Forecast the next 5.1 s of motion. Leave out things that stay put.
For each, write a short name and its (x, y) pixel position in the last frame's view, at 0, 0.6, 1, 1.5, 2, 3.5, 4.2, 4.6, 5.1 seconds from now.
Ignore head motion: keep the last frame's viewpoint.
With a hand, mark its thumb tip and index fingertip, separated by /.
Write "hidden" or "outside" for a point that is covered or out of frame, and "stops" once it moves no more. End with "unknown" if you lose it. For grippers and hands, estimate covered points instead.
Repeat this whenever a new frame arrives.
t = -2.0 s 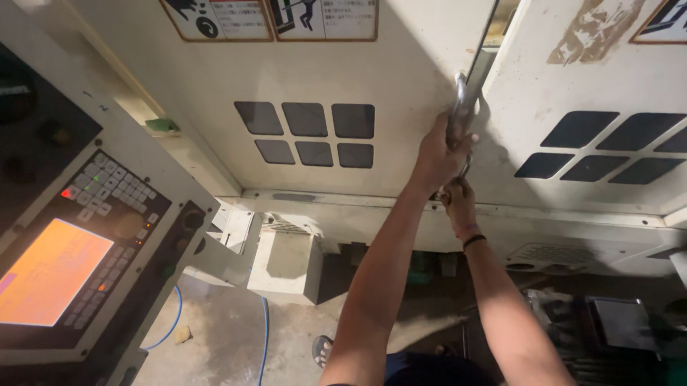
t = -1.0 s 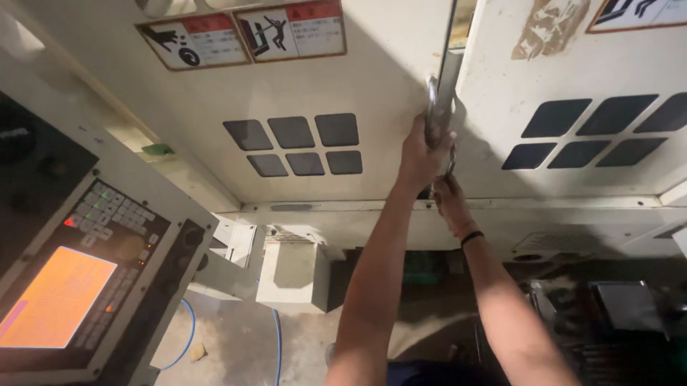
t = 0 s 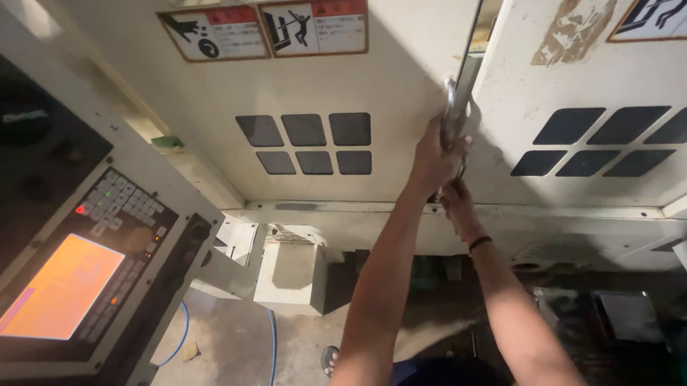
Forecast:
white sliding machine door: (302, 86) (302, 89) (302, 86) (301, 86) (300, 84) (289, 89) (239, 83) (227, 74) (221, 76)
white sliding machine door with torn sticker: (627, 74) (627, 81) (627, 76) (625, 76) (629, 74) (634, 89) (612, 122) (608, 115) (631, 99)
left hand: (468, 138)/(450, 115) (467, 141)/(453, 120) (468, 141)/(452, 119) (469, 141)/(454, 118) (468, 139)/(454, 115) (445, 143)/(435, 120) (355, 137)/(339, 115) (316, 126)/(300, 115) (346, 121)/(334, 120)
right hand: (446, 182)/(443, 185) (441, 191)/(446, 192) (441, 192)/(446, 193) (440, 193)/(446, 190) (440, 193)/(445, 189) (446, 195)/(452, 190) (446, 200)/(452, 190) (438, 201)/(452, 193) (434, 200)/(449, 187)

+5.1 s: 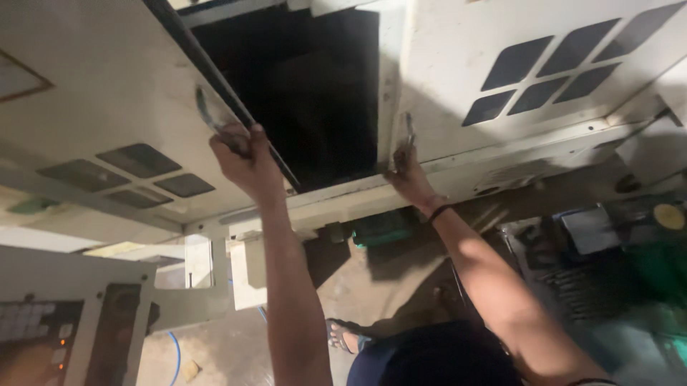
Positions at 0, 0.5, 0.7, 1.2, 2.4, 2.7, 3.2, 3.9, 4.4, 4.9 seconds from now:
white sliding machine door: (48, 129) (159, 95) (183, 92) (179, 97) (179, 102) (182, 97) (181, 94) (182, 100) (181, 101) (180, 95)
white sliding machine door with torn sticker: (564, 13) outside outside outside outside outside outside outside outside outside
left hand: (257, 128)/(240, 133) (379, 108)/(364, 99) (402, 105)/(387, 88) (402, 107)/(384, 90) (407, 114)/(385, 95) stops
right hand: (386, 173)/(397, 156) (392, 170)/(403, 153) (390, 166)/(397, 156) (387, 168)/(388, 157) (396, 121)/(384, 135) (402, 117)/(383, 121) (395, 123)/(383, 125) stops

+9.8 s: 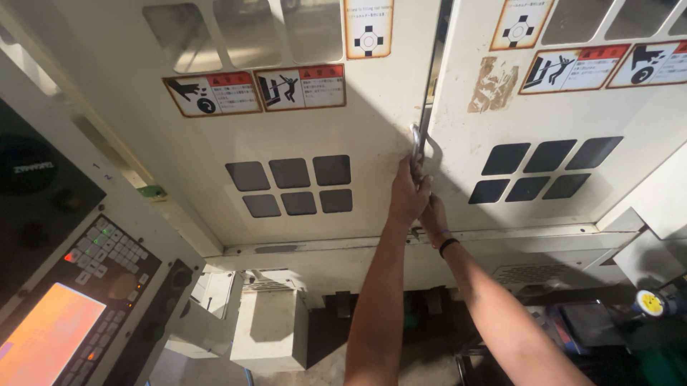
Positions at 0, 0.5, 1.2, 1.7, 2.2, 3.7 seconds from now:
white sliding machine door: (286, 134) (284, 134) (286, 135) (286, 133) (287, 132) (224, 147)
white sliding machine door with torn sticker: (550, 117) (549, 116) (550, 116) (551, 115) (550, 115) (628, 135)
left hand: (429, 177)/(416, 156) (427, 177)/(415, 155) (429, 177)/(414, 155) (430, 177)/(417, 155) (429, 176)/(417, 155) (330, 170)/(333, 177)
right hand: (421, 191)/(412, 198) (420, 191)/(413, 195) (421, 192)/(414, 195) (421, 192)/(414, 192) (422, 191)/(415, 188) (505, 198)/(497, 215)

